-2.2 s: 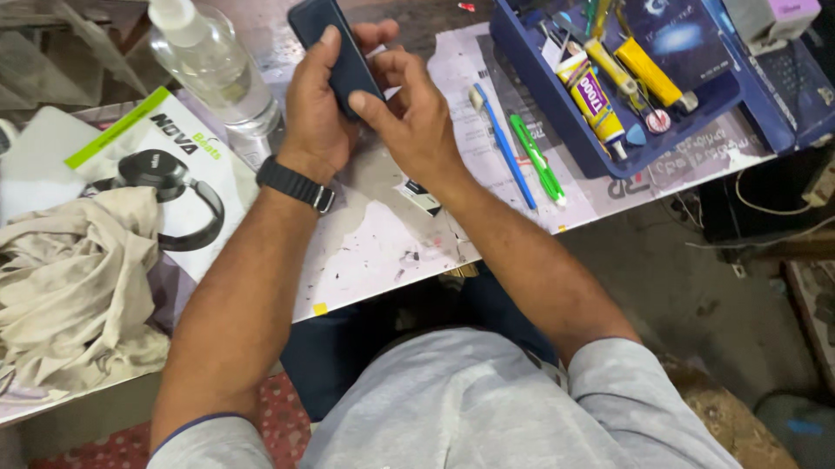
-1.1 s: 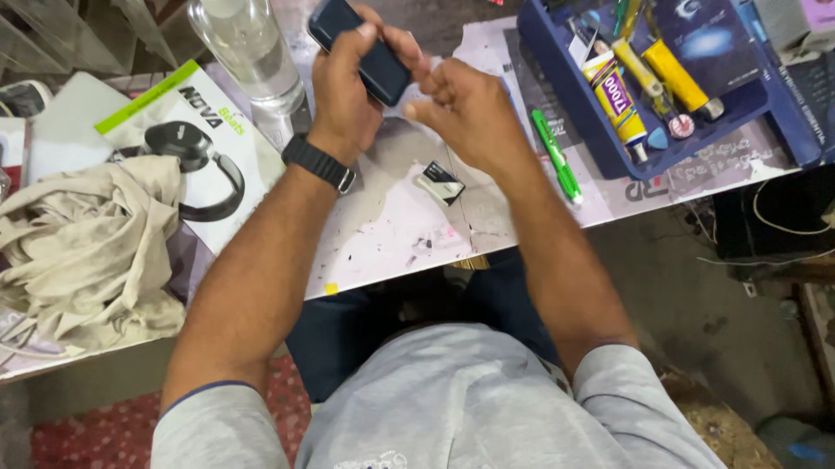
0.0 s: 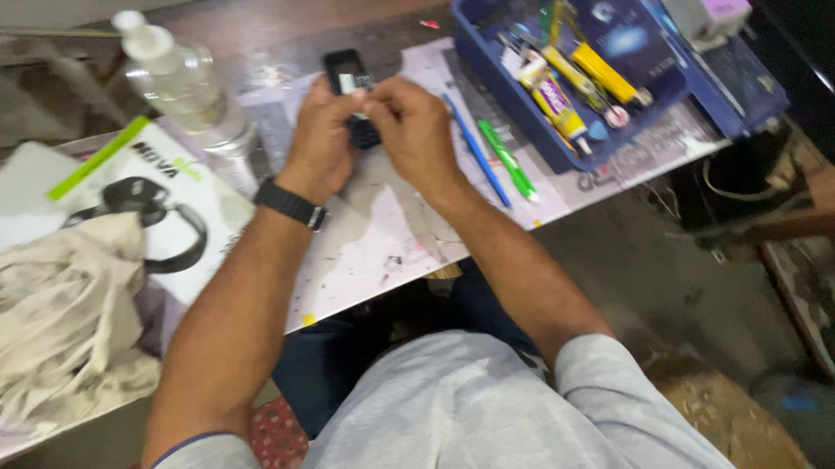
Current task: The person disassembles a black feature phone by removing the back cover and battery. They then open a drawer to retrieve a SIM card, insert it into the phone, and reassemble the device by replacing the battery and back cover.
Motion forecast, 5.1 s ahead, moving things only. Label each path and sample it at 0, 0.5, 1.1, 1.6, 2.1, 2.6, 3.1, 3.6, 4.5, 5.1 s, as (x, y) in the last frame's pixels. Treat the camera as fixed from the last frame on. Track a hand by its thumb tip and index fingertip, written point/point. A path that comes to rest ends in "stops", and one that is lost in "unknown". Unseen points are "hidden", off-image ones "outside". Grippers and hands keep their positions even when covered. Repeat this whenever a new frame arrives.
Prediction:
dark blue keypad phone: (354, 98) (352, 102) (368, 107) (367, 106) (341, 82) (375, 107) (393, 110) (372, 85) (409, 135) (397, 157)
black and white paper slip: (354, 87) (355, 98) (366, 110) (346, 113) (324, 99) (365, 98) (384, 100) (364, 82) hidden hidden
red rubber band: hidden (498, 162) (449, 145) (402, 128) (376, 123) (398, 85) (406, 87) (373, 86) (415, 133) (400, 155)
left hand: (360, 90)/(353, 76) (345, 91)/(355, 73) (370, 102)/(385, 91) (393, 102)/(389, 110) (368, 93)/(365, 97) (372, 101)/(359, 47) (393, 112)/(393, 76) (370, 91)/(358, 45) (399, 152)/(395, 118) (393, 144)/(399, 134)
right hand: (368, 101)/(372, 99) (505, 152)/(502, 145) (500, 146)/(506, 144) (406, 109)/(426, 86) (389, 126)/(394, 132) (392, 103)/(392, 87) (389, 112)/(409, 58) (411, 178)/(428, 174) (437, 149)/(418, 90) (425, 183)/(406, 101)

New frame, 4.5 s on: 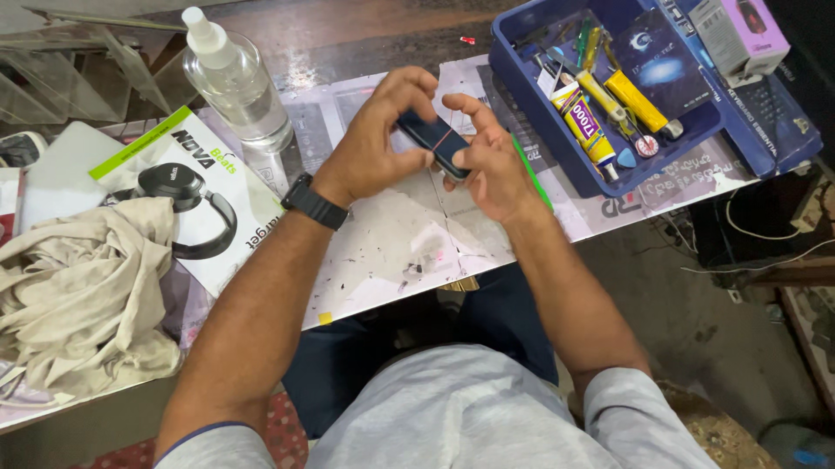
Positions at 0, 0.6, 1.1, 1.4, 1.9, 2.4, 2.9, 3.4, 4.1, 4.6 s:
dark blue keypad phone: (434, 141) (419, 166) (398, 112) (401, 159) (328, 224) (340, 247) (300, 271) outside (321, 400) (311, 405)
black and white paper slip: hidden hidden hidden hidden hidden hidden (369, 177) (373, 346) (383, 326) (388, 316)
red rubber band: (441, 139) (424, 160) (402, 102) (410, 121) (395, 148) (405, 170) (382, 171) hidden hidden (398, 312)
wooden drawer: hidden hidden hidden hidden (204, 359) (219, 344) (209, 354) (220, 415) (218, 430) (218, 430)
clear plastic bag with white label: hidden hidden hidden hidden hidden hidden hidden (214, 368) (269, 358) (266, 360)
left hand: (424, 158)/(423, 123) (417, 149)/(425, 140) (386, 95)/(388, 95) (389, 94)/(353, 53) (288, 346)/(278, 345) (246, 350)/(233, 350) (220, 366)/(245, 370) (258, 445)/(282, 435) (272, 340)/(267, 314) (254, 325)/(249, 287)
right hand: (462, 157)/(445, 97) (447, 189)/(433, 107) (421, 149)/(445, 106) (402, 141)/(418, 99) (383, 180)/(387, 147) (397, 192)/(386, 164) (372, 203)/(355, 168) (392, 361)/(348, 343) (395, 328)/(370, 317) (362, 279)/(337, 261)

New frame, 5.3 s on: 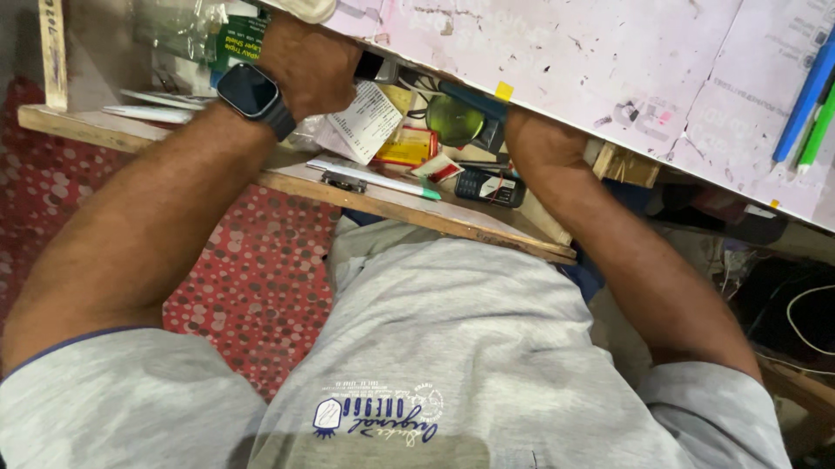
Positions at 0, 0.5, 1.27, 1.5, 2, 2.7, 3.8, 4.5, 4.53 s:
clear plastic bag with white label: (350, 124) (317, 74) (382, 111) (321, 49) (385, 107) hidden hidden hidden hidden
white and green card package: (374, 180) (374, 180) (374, 180) (374, 180) (402, 153) (407, 186) stops
white plastic silicone case pouch: hidden hidden hidden hidden hidden hidden (480, 75) (409, 113) (408, 112)
blue smartphone: (476, 102) (543, 125) stops
left hand: (342, 74)/(349, 51) (392, 153)/(406, 92) (393, 133)/(407, 98) (402, 138)/(417, 108) (390, 111)/(395, 97) (393, 108)/(420, 69) (400, 106)/(439, 80) (379, 187)/(404, 134) (379, 188)/(404, 133)
right hand: (526, 100)/(531, 71) (420, 158)/(430, 124) (445, 97)/(443, 92) (436, 101)/(439, 87) (430, 155)/(425, 143) (438, 218)/(442, 167) (506, 91)/(531, 102) (526, 106)/(533, 80) (528, 103)/(535, 75)

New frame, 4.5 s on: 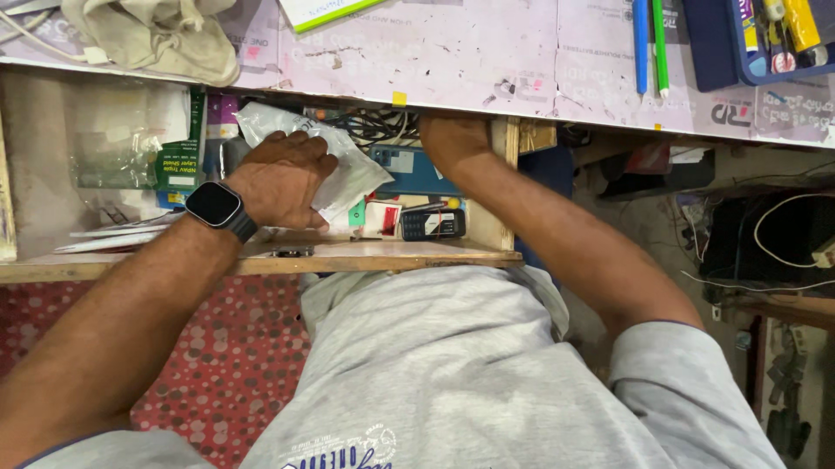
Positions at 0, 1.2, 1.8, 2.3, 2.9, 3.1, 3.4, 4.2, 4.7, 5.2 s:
black keypad phone with grey interior: hidden (388, 151) (365, 185) (431, 124) (538, 41) (543, 50) (559, 17) (546, 17) (541, 34) (536, 38)
dark phone back cover: hidden hidden hidden hidden hidden (543, 52) (559, 17) (546, 17) (541, 34) (536, 38)
black and white paper slip: hidden (380, 168) hidden hidden hidden hidden (571, 20) (557, 17) (556, 34) (548, 46)
red rubber band: hidden (386, 162) (375, 190) (419, 124) (524, 33) (543, 34) (548, 8) outside (566, 12) (606, 28)
wooden drawer: (261, 189) (261, 189) (248, 175) (203, 148) (293, 134) hidden hidden hidden hidden hidden
white plastic silicone case pouch: (320, 154) (306, 152) (305, 134) hidden hidden hidden hidden hidden hidden hidden
left hand: (316, 228)/(326, 173) (315, 236)/(329, 171) (298, 265)/(242, 247) (270, 188)/(164, 132) (452, 123)/(439, 26) (537, 54)/outside (540, 13)/outside (554, 44)/(563, 19) (545, 45)/(561, 22) (538, 60)/(558, 29)
right hand: (430, 119)/(428, 95) (395, 169)/(397, 151) (371, 202)/(370, 182) (428, 148)/(457, 88) (514, 78)/(555, 22) (560, 48)/(537, 54) (572, 40)/outside (589, 27)/(605, 8) (592, 22)/(610, 20) (614, 31)/(628, 31)

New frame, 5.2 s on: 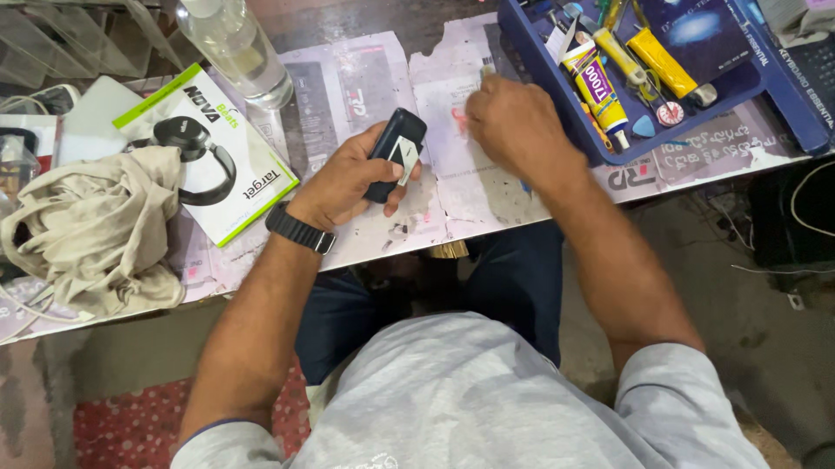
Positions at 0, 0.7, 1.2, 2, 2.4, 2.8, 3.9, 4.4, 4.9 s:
black keypad phone with grey interior: (394, 155) (400, 159) (426, 120) (420, 99) (413, 101) (420, 111) (403, 84) (441, 83) (427, 108)
dark phone back cover: (394, 155) (403, 158) (429, 122) (424, 109) (417, 112) (424, 122) (403, 92) (409, 110) (373, 104)
black and white paper slip: (403, 159) hidden hidden (478, 165) stops
left hand: (398, 172)/(415, 139) (379, 138)/(409, 160) (411, 129)/(396, 83) (407, 108)/(386, 77) (403, 111)/(387, 77) (404, 112)/(389, 79) (411, 91)/(380, 51) (388, 91)/(380, 60) (350, 71)/(347, 40)
right hand: (468, 119)/(479, 115) (414, 168)/(414, 120) (437, 115)/(411, 79) (430, 110)/(407, 74) (427, 113)/(406, 75) (428, 108)/(405, 79) (421, 98)/(403, 60) (468, 67)/(444, 63) (441, 116)/(425, 70)

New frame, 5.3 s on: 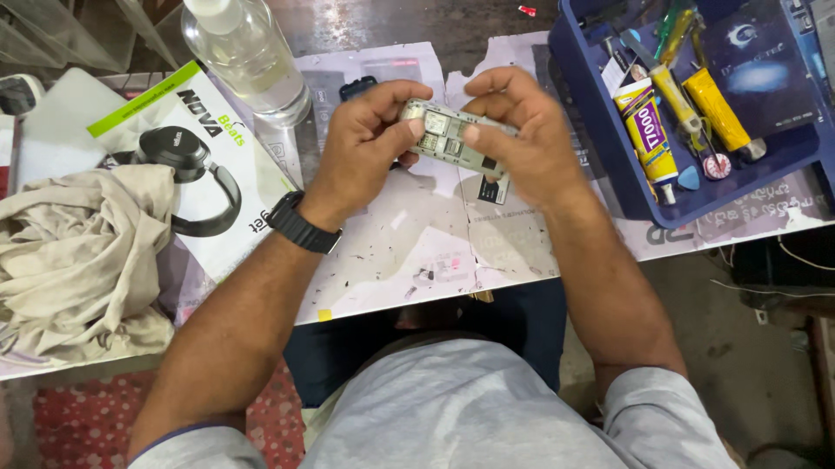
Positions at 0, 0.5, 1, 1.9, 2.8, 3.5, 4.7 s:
black keypad phone with grey interior: (457, 138) (462, 132) (466, 135) (472, 129) (472, 127) (479, 129) (477, 136)
left hand: (418, 125)/(429, 97) (411, 132)/(430, 119) (417, 134)/(433, 118) (427, 155)/(436, 124) (432, 174)/(443, 129) (431, 172)/(443, 130) (431, 173)/(443, 138)
right hand: (466, 136)/(470, 88) (531, 117)/(508, 86) (536, 127)/(506, 96) (524, 116)/(506, 87) (525, 98)/(507, 76) (530, 114)/(511, 83) (537, 120)/(513, 85)

